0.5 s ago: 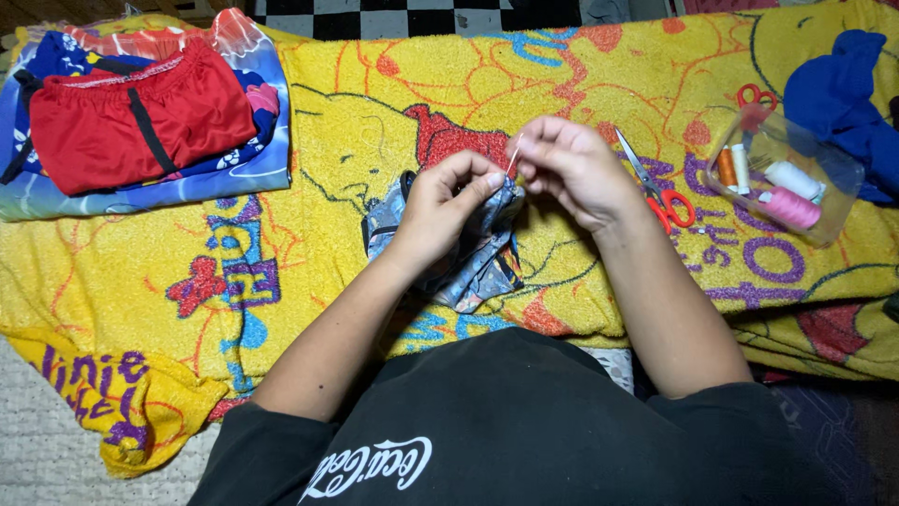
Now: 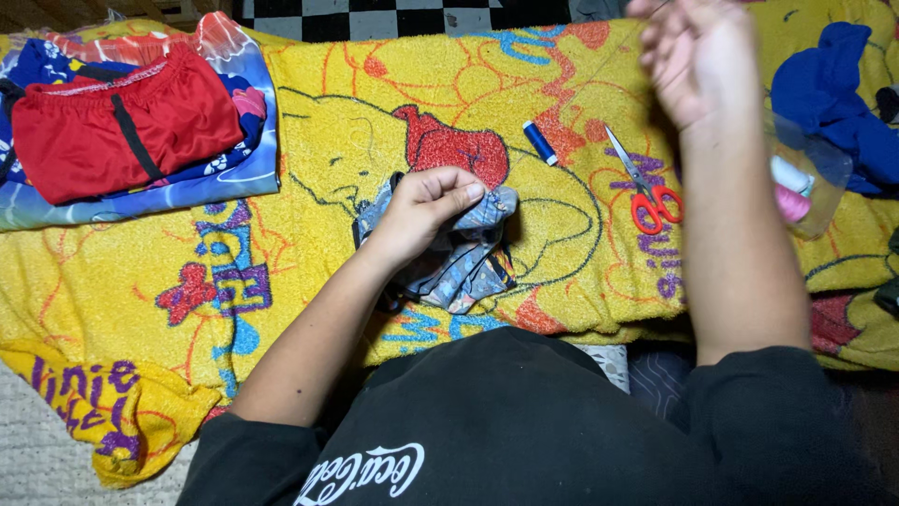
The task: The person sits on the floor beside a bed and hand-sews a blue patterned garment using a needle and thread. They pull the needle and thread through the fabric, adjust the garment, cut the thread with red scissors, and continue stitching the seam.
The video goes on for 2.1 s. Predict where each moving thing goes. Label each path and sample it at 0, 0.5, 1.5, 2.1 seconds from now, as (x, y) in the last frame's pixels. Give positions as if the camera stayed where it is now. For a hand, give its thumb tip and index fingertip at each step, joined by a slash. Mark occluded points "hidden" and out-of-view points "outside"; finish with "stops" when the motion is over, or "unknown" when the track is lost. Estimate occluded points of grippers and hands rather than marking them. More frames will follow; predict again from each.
sewing needle with thread: (655, 8) (601, 67) (503, 173) (552, 171)
left hand: (477, 191)/(485, 197) (480, 199)/(486, 206) (511, 235)/(509, 228) (496, 210)/(505, 201)
right hand: outside (655, 18)/(658, 14) (507, 173)/(514, 172) (573, 165)/(559, 140)

